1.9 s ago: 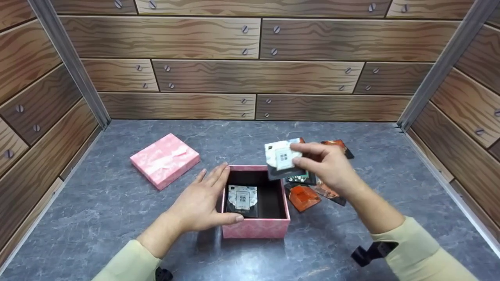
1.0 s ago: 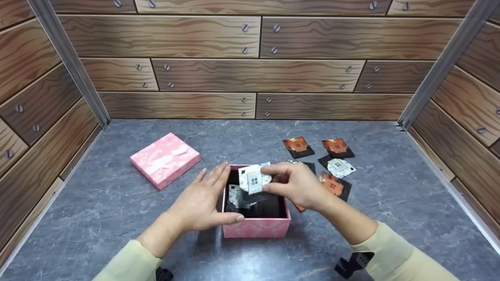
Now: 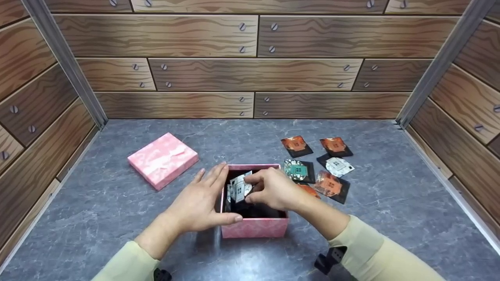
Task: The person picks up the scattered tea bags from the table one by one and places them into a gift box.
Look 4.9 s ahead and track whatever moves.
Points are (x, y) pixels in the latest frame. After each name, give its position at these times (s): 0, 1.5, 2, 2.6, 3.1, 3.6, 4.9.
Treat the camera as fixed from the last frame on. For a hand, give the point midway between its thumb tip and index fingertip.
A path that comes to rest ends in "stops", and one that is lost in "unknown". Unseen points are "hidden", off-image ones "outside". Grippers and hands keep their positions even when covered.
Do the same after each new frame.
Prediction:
right hand: (252, 192) (250, 197) (255, 187) (298, 147) (339, 143) (350, 154) (342, 164)

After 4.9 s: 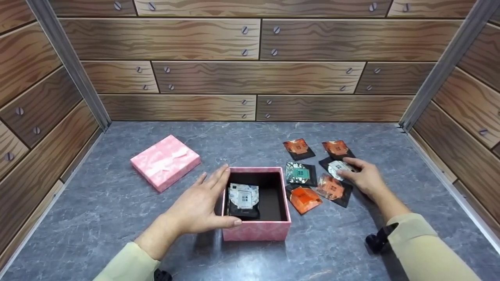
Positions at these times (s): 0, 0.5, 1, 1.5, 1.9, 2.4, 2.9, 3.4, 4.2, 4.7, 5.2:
pale blue and black tea bag: (337, 169) (337, 168) (339, 168) (342, 169) (349, 170) (349, 172) (357, 161) (343, 146) (292, 156) (263, 178) (248, 191)
right hand: (344, 167) (344, 167) (346, 166) (351, 164) (357, 166) (361, 167) (366, 158) (353, 144) (305, 154) (276, 173) (262, 187)

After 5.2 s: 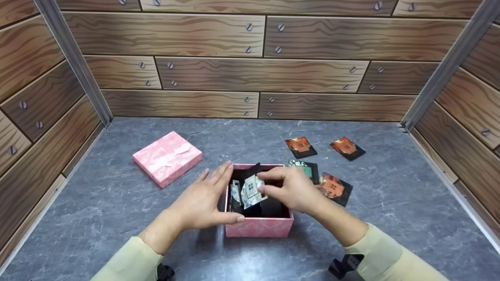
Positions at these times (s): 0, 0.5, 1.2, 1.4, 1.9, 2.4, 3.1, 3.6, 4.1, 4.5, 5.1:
pale blue and black tea bag: (252, 187) (249, 195) (244, 195) stops
right hand: (265, 184) (260, 193) (264, 203) (263, 204) (258, 200) (262, 184) (319, 148) (358, 143) (362, 146) (358, 149) (351, 152)

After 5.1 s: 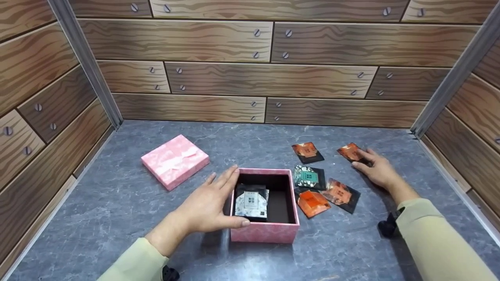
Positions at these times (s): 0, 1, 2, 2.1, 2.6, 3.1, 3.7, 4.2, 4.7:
orange and black tea bag: (352, 154) (353, 157) (364, 169) (365, 168) (354, 151) (322, 149) (285, 169) (266, 183) (255, 193)
right hand: (359, 158) (358, 164) (365, 165) (367, 165) (359, 150) (332, 153) (296, 172) (276, 185) (264, 193)

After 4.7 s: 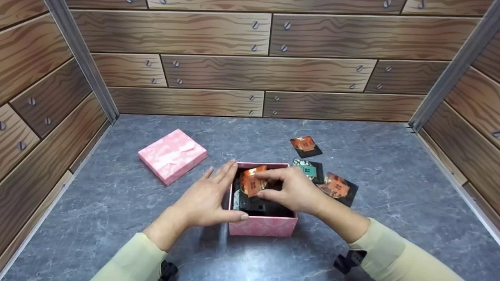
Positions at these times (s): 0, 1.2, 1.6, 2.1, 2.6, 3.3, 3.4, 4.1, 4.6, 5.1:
right hand: (262, 187) (257, 196) (257, 194) (259, 194) (262, 191) (292, 163) (300, 159) (342, 158) (347, 172) (343, 178)

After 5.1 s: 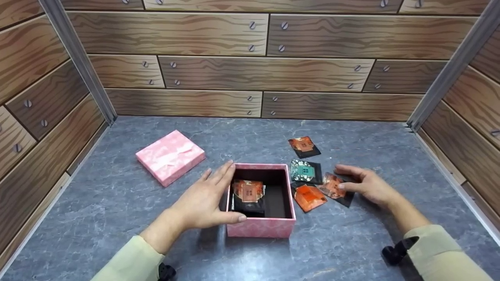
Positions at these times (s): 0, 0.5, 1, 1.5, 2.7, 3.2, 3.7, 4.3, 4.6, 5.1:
salmon-orange and black tea bag: (336, 189) (336, 188) (338, 187) (338, 186) (342, 185) (343, 179) (343, 165) (327, 158) (314, 157) (287, 170)
right hand: (341, 178) (339, 181) (339, 181) (339, 180) (345, 175) (349, 168) (349, 160) (337, 153) (326, 156) (299, 163)

